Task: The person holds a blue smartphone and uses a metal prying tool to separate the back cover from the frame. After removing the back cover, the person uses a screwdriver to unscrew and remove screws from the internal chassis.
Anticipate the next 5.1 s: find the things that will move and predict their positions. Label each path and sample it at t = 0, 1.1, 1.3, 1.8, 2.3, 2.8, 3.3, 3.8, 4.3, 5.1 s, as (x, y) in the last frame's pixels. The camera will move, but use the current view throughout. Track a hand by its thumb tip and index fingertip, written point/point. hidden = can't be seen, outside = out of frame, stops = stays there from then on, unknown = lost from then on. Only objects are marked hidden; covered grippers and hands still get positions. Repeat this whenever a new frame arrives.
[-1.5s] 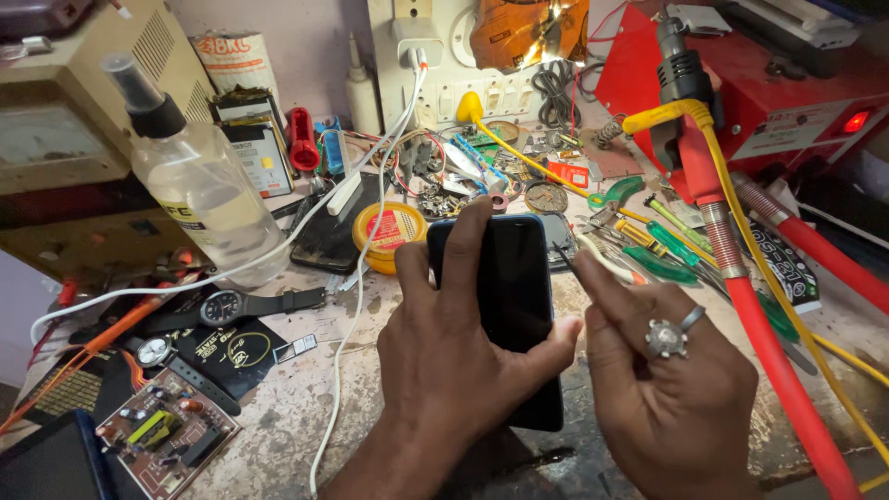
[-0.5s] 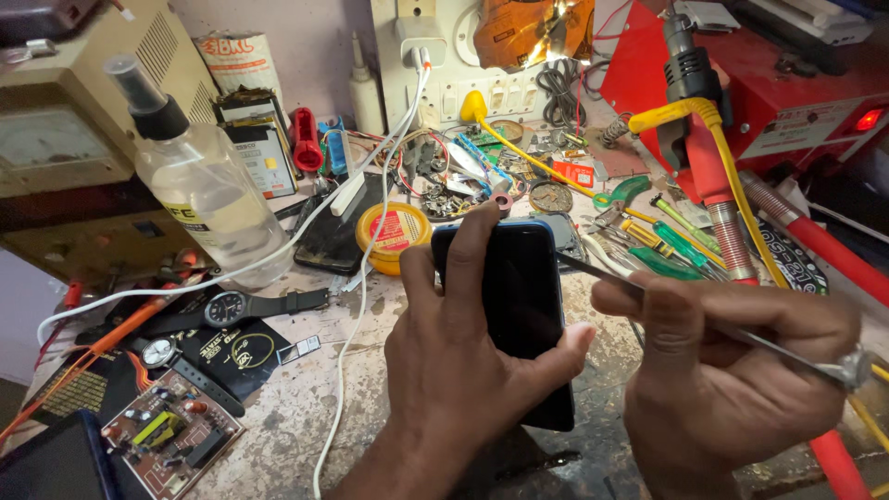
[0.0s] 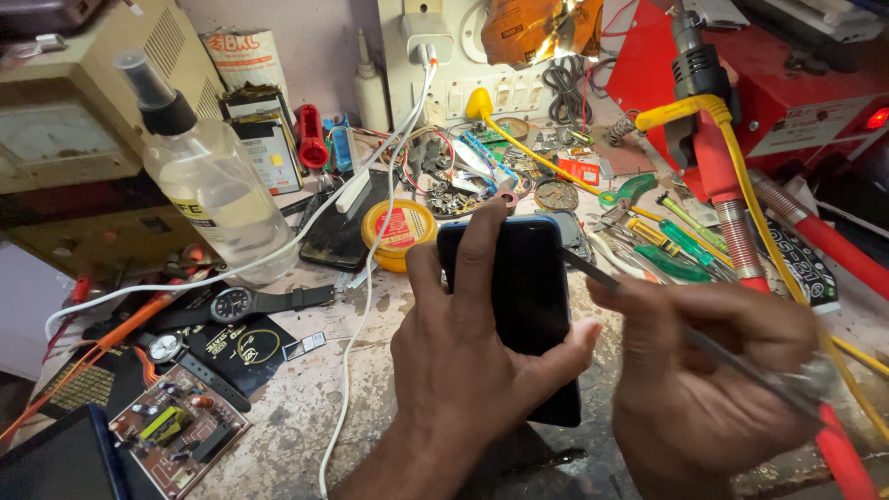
black-screened smartphone body: (517, 317) (529, 326) (534, 332) (546, 335) (550, 339) (558, 340) (564, 347) stops
flat metal prying tool: (702, 342) (655, 387) (661, 390) (693, 389) (699, 404) (707, 399) (712, 407) (692, 399) (742, 368) (714, 379)
left hand: (592, 338)/(493, 200) (585, 349)/(503, 210) (588, 350)/(509, 213) (602, 351)/(534, 222) (604, 355)/(537, 226) (596, 364)/(548, 229) (606, 362)/(560, 234) (603, 338)/(570, 230) (594, 353)/(566, 232) (598, 349)/(561, 233)
right hand: (626, 289)/(672, 296) (587, 297)/(624, 318) (589, 286)/(622, 311) (605, 292)/(653, 321) (604, 292)/(654, 314) (609, 290)/(649, 315) (613, 300)/(659, 329) (624, 315)/(660, 326) (637, 302)/(674, 313) (615, 295)/(652, 326)

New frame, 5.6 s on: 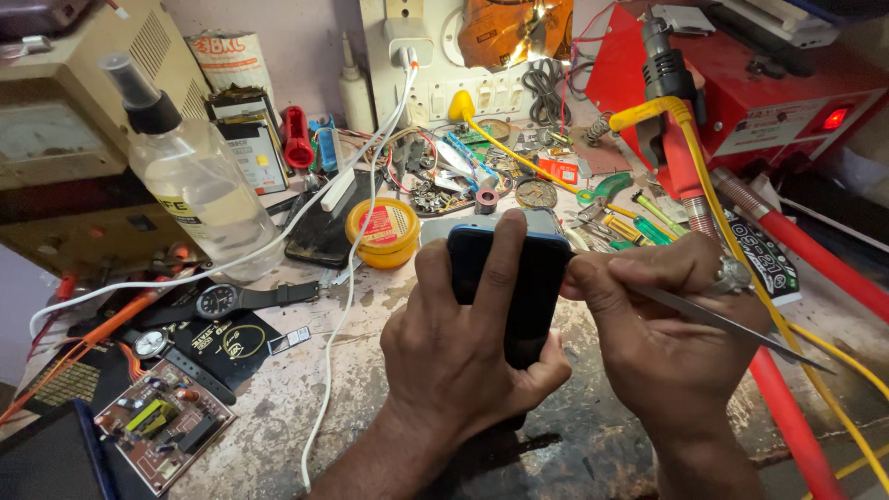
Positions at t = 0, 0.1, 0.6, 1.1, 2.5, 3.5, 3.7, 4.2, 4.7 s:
black-screened smartphone body: (514, 322) (517, 323) (510, 323) (518, 324) (510, 283) (502, 326) (511, 330) (533, 319) (541, 329)
blue phone back cover: hidden hidden hidden hidden (503, 273) (497, 311) (506, 317) (528, 307) (536, 315)
flat metal prying tool: (702, 315) (671, 355) (652, 379) (660, 351) (730, 302) (676, 345) (691, 311) (757, 282) (757, 321)
left hand: (550, 337)/(511, 210) (553, 333)/(517, 211) (550, 334)/(505, 209) (553, 339)/(516, 208) (510, 312)/(534, 210) (560, 346)/(552, 253) (564, 356)/(554, 260) (571, 360)/(559, 256) (596, 367)/(580, 257)
right hand: (580, 267)/(618, 272) (568, 276)/(605, 293) (558, 278)/(593, 298) (566, 271)/(601, 289) (620, 281)/(646, 277) (595, 293)/(612, 297) (605, 287)/(625, 290) (663, 273)/(681, 268) (642, 291)/(666, 295)

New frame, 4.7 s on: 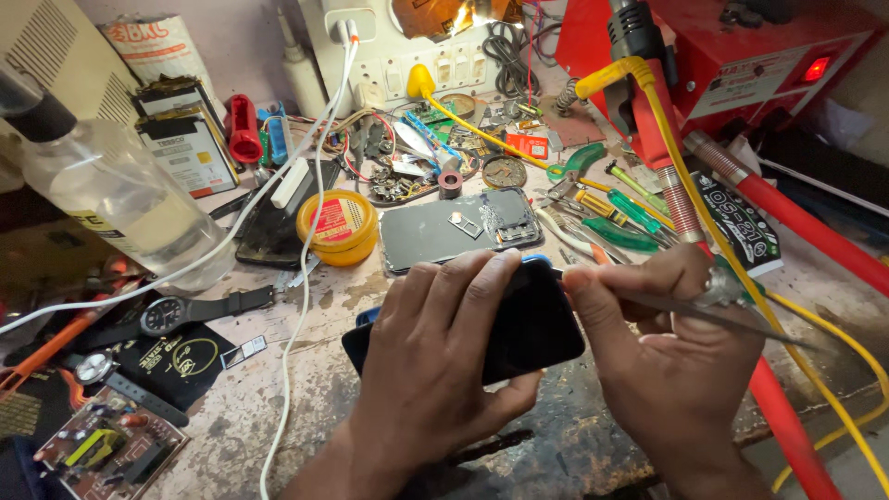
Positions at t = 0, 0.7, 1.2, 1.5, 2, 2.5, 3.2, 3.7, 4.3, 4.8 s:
black-screened smartphone body: (468, 333) (432, 349) (426, 345) (411, 347) (399, 362) (368, 378) (326, 417) (286, 442) (201, 487) (185, 498)
blue phone back cover: (463, 318) (426, 333) (423, 333) (408, 336) (397, 353) hidden hidden hidden hidden hidden
flat metal prying tool: (690, 310) (642, 322) (636, 364) (628, 346) (626, 376) (618, 387) (602, 424) (629, 365) (617, 472) (702, 373)
left hand: (532, 366)/(502, 254) (512, 360)/(482, 269) (511, 396)/(483, 263) (497, 397)/(472, 267) (497, 407)/(456, 271) (477, 423)/(428, 282) (451, 480)/(389, 321) outside/(361, 326) outside/(289, 360) outside/(289, 349)
right hand: (575, 283)/(599, 286) (547, 290)/(557, 294) (556, 328)/(570, 329) (546, 324)/(550, 327) (543, 357)/(555, 365) (527, 370)/(546, 385) (498, 427)/(498, 392) (502, 380)/(537, 380) (453, 419)/(505, 412) (590, 287)/(672, 308)

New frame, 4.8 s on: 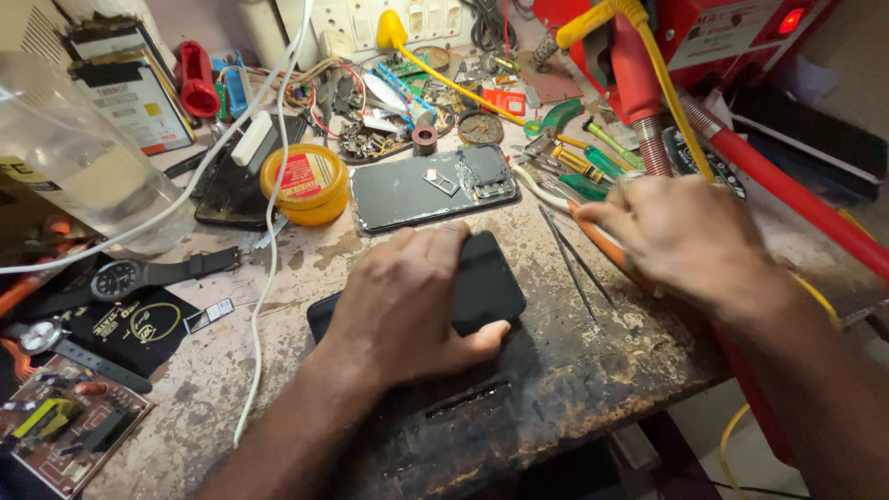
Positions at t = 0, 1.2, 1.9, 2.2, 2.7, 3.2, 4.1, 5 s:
black-screened smartphone body: (421, 299) (368, 264) (388, 263) (403, 274) (461, 277) (503, 279) (499, 307) (516, 295)
blue phone back cover: hidden (379, 261) (420, 260) (432, 268) (469, 274) (509, 271) (486, 275) (503, 270)
flat metal prying tool: (639, 243) (617, 226) stops
left hand: (501, 326)/(462, 235) (317, 176)/(370, 176) (331, 189)/(419, 193) (338, 197)/(400, 169) (413, 225)/(414, 178) (437, 200)/(446, 160) (442, 321)/(438, 236) (456, 329)/(465, 249)
right hand: (589, 213)/(629, 225) (378, 323)/(389, 181) (429, 314)/(424, 197) (443, 317)/(433, 194) (472, 314)/(467, 213) (532, 328)/(527, 194) (513, 316)/(472, 252) (580, 269)/(580, 250)

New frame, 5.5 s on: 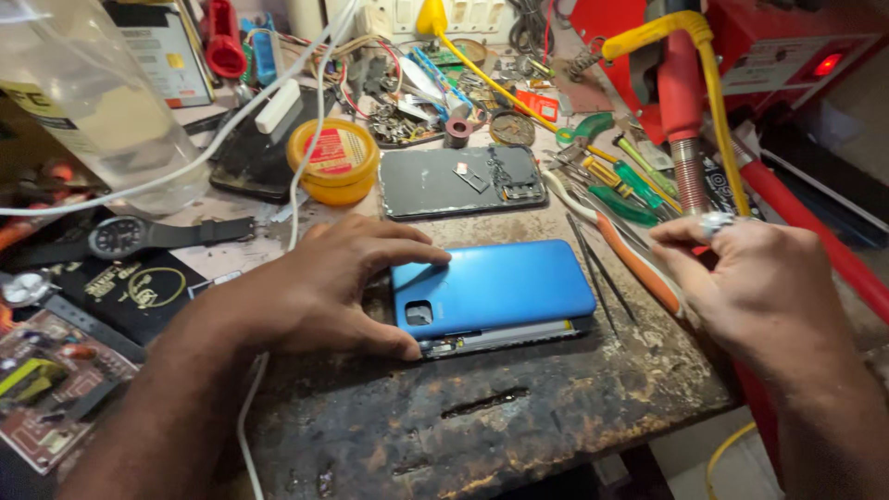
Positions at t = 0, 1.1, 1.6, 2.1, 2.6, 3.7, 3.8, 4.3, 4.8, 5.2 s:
black-screened smartphone body: (497, 317) (525, 308) (525, 308) (525, 308) (525, 308) (525, 308) (525, 308) (525, 308) (525, 308) (531, 302)
blue phone back cover: (493, 287) (499, 290) (497, 291) (499, 296) (501, 294) (325, 324) (286, 353) (260, 346) (263, 331) (263, 331)
dark metal tweezers: (597, 271) (574, 369) (551, 394) (566, 356) (481, 395) (720, 366) (716, 357) (715, 357) (727, 327) (625, 271)
left hand: (412, 363)/(448, 256) (409, 369)/(442, 262) (405, 372)/(440, 266) (408, 374)/(441, 267) (414, 371)/(444, 270) (310, 188)/(310, 210) (322, 225)/(314, 241) (320, 239)/(320, 223) (484, 202)/(486, 179) (561, 363)/(520, 223)
right hand: (655, 248)/(660, 224) (529, 363)/(554, 346) (488, 388)/(514, 379) (503, 371)/(514, 348) (489, 448)/(460, 424) (711, 389)/(726, 362) (706, 370)/(715, 352) (722, 373)/(709, 358) (721, 339)/(700, 309) (628, 285)/(632, 262)

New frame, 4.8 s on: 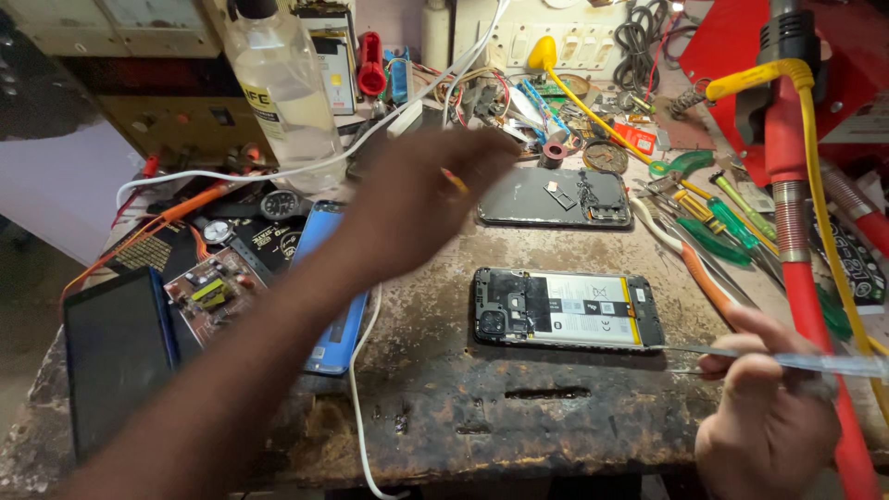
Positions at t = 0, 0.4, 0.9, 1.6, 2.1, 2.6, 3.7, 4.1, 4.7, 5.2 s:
black-screened smartphone body: (567, 310) (570, 312) (563, 311) (823, 235) (791, 268) (731, 280) (541, 316) (513, 316) (505, 310) (505, 309)
dark metal tweezers: (778, 361) (677, 292) (673, 291) (668, 290) (668, 290) (668, 290) (668, 290) (668, 290) (668, 290) hidden
light green precision screwdriver: (745, 206) (745, 206) (745, 206) (745, 206) (745, 206) (745, 206) hidden hidden (636, 224) (624, 192)
left hand: (509, 173)/(517, 157) (569, 345)/(554, 213) (505, 331)/(498, 247) (611, 443)/(650, 340) (604, 322)/(604, 222) (578, 330)/(588, 243) (516, 358)/(536, 255) (476, 347)/(518, 272) (507, 335)/(533, 244) (512, 308)/(527, 248)
right hand: (745, 350)/(734, 323) (666, 298)/(676, 278) (578, 344)/(588, 228) (808, 288)/(760, 221) (795, 325)/(783, 271) (718, 335)/(746, 267) (681, 170)/(685, 160) (666, 168)/(670, 153) (611, 215)/(650, 157) (590, 194)/(634, 106)

